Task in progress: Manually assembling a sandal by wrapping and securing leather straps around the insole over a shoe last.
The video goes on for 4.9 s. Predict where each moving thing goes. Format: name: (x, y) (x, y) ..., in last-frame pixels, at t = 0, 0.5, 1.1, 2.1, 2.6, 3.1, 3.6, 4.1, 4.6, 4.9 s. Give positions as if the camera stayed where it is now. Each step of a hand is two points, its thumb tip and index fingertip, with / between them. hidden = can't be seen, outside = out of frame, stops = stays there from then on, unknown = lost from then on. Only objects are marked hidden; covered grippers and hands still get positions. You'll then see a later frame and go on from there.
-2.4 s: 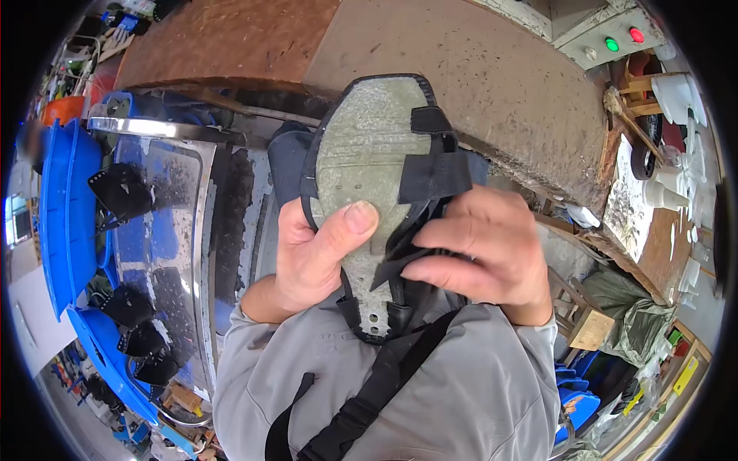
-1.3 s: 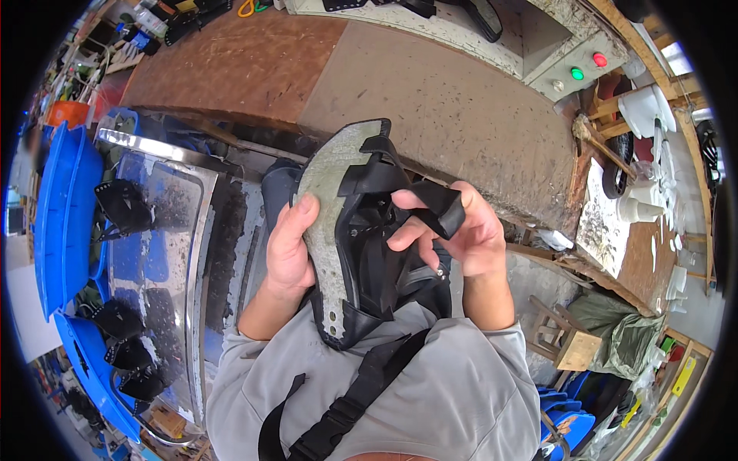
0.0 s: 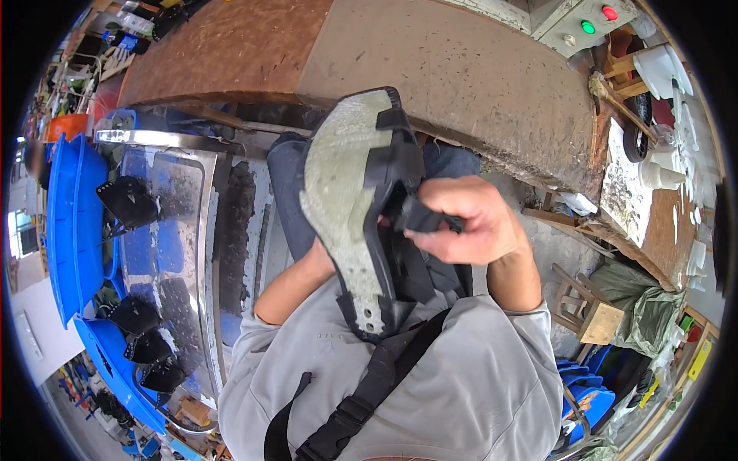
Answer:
black strappy sandal with pale green insole: (360, 213) (363, 205) (380, 194) (367, 184) (381, 183) (380, 183) (381, 184) (366, 180) (373, 197) (374, 200)
left hand: (394, 213)/(393, 164) (327, 181)/(356, 151) (354, 215)/(376, 204) (363, 213)/(360, 152) (372, 228)/(363, 166) (374, 240)/(367, 177) (381, 244)/(376, 180) (360, 186)/(369, 139) (361, 231)/(373, 174) (357, 232)/(370, 175)
right hand: (420, 239)/(419, 227) (487, 222)/(478, 213) (456, 241)/(455, 219) (456, 210)/(450, 189) (421, 238)/(452, 205) (417, 242)/(478, 204) (424, 227)/(481, 200) (484, 198)/(483, 175) (424, 267)/(422, 234) (439, 296)/(443, 252)

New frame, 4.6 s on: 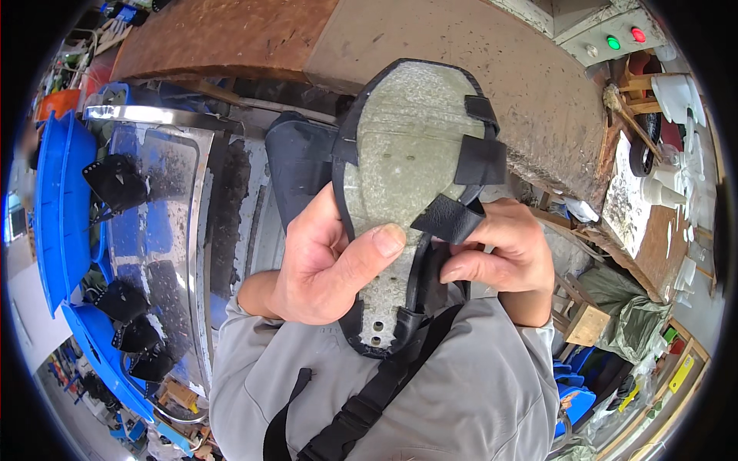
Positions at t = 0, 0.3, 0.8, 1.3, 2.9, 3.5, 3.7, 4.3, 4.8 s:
black strappy sandal with pale green insole: (398, 198) (399, 201) (401, 202) (401, 197) (397, 189) (404, 197) (402, 196) (401, 193) (379, 188)
left hand: (387, 238)/(403, 174) (383, 239)/(399, 174) (393, 244)/(412, 175) (387, 231)/(406, 171) (379, 245)/(401, 188) (365, 230)/(399, 192) (366, 229)/(394, 192) (387, 266)/(409, 202) (346, 231)/(371, 175)
right hand: (443, 274)/(444, 241) (458, 306)/(463, 260) (464, 261)/(473, 240) (432, 266)/(453, 247) (426, 267)/(434, 239) (432, 291)/(456, 269) (456, 303)/(477, 277) (436, 266)/(451, 240) (411, 291)/(418, 238)

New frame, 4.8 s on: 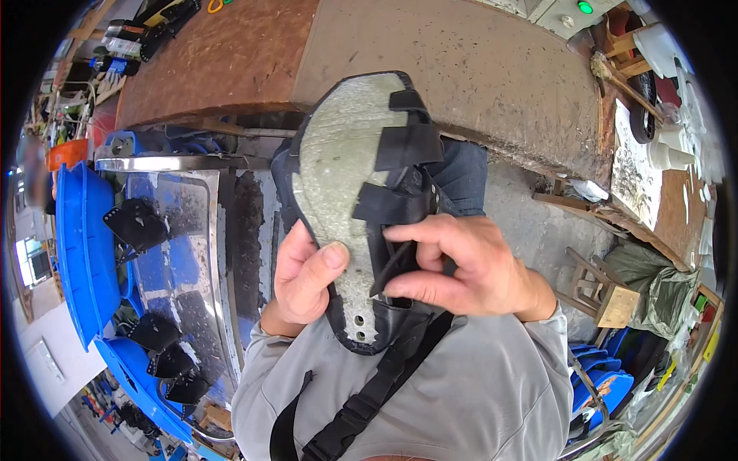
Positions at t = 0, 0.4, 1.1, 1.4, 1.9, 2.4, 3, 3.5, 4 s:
black strappy sandal with pale green insole: (357, 207) (354, 209) (389, 208) (394, 207) (391, 208) (386, 207) stops
left hand: (333, 250)/(352, 195) (326, 240)/(344, 189) (390, 292)/(385, 197) (396, 290)/(401, 198) (382, 292)/(389, 205) (367, 273)/(390, 206) (368, 276)/(391, 216) (374, 261)/(395, 209) (380, 269)/(394, 218)
right hand: (401, 298)/(397, 248) (437, 261)/(438, 225) (444, 286)/(449, 238) (436, 275)/(453, 247) (430, 271)/(437, 247) (432, 266)/(442, 249) (426, 261)/(455, 250) (421, 253)/(445, 244) (424, 258)/(440, 245)

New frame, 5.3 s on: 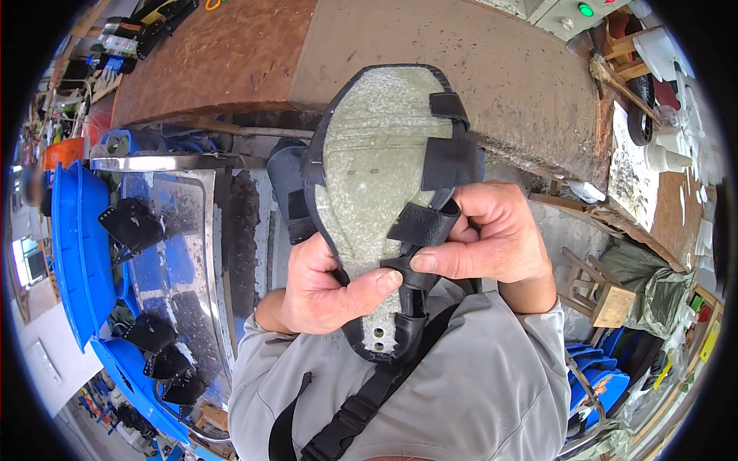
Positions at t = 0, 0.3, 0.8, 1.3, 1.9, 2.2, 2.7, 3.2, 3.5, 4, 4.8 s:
black strappy sandal with pale green insole: (376, 210) (379, 208) (414, 210) (339, 170) (357, 126) (371, 123) (383, 164) (358, 167) (363, 171) (359, 194) (360, 155)
left hand: (389, 280)/(398, 235) (393, 280)/(403, 235) (423, 303)/(425, 226) (363, 221)/(360, 167) (334, 206)/(344, 109) (238, 173)/(309, 88) (200, 195)/(305, 71) (180, 239)/(235, 98) (167, 238)/(217, 104) (174, 248)/(217, 96) (256, 142)/(266, 89)
right hand: (419, 259)/(422, 236) (423, 265)/(437, 245) (439, 256)/(476, 235) (438, 175)/(476, 139) (467, 241)/(391, 186) (422, 249)/(421, 169) (454, 254)/(462, 207) (433, 265)/(420, 181) (432, 259)/(432, 204) (406, 251)/(414, 187) (496, 153)/(426, 190)

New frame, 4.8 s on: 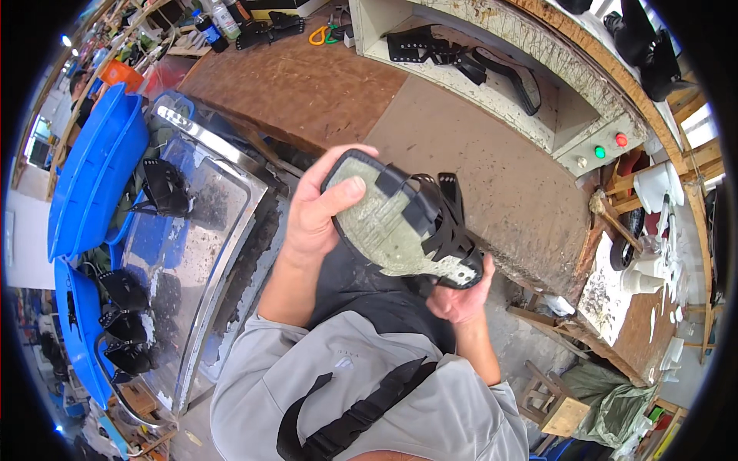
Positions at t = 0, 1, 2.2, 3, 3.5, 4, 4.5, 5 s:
black strappy sandal with pale green insole: (406, 226) (421, 255) (407, 271) (402, 267) (409, 278) (419, 279) stops
left hand: (358, 186)/(371, 153) (408, 250)/(419, 230) (373, 265)/(402, 256) (378, 252)/(404, 251) (399, 283)/(412, 279) (408, 291)/(418, 290) (411, 288)/(422, 286) (417, 317)/(430, 278)
right hand: (496, 256)/(437, 269) (454, 254)/(447, 267) (440, 292)/(444, 272) (461, 285)/(462, 259) (438, 318)/(443, 301) (455, 329)/(464, 316) (439, 325)/(456, 316) (439, 325)/(457, 315)

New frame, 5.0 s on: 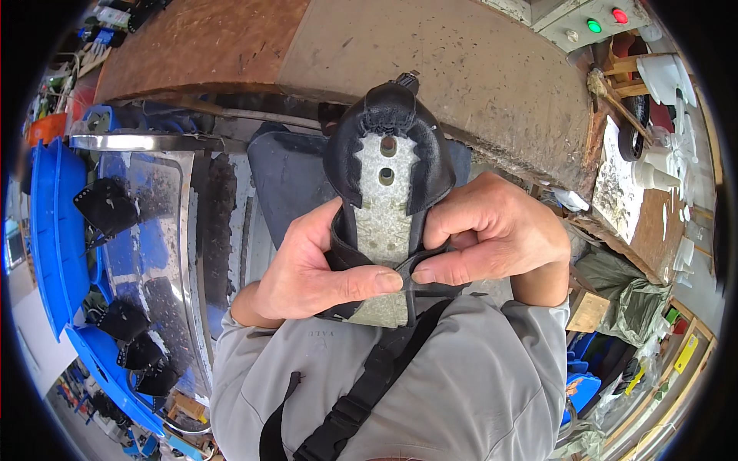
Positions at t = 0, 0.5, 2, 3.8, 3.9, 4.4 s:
black strappy sandal with pale green insole: (384, 217) (383, 216) (323, 181) (333, 173) (328, 173) (340, 181)
left hand: (392, 279)/(399, 216) (390, 276)/(395, 219) (272, 141)/(315, 132) (294, 166)/(334, 139) (294, 172)/(333, 145) (309, 194)/(337, 173)
right hand: (427, 277)/(450, 258) (429, 277)/(455, 258) (437, 220)/(425, 190) (416, 230)/(405, 223) (425, 217)/(404, 209) (406, 237)/(409, 236)

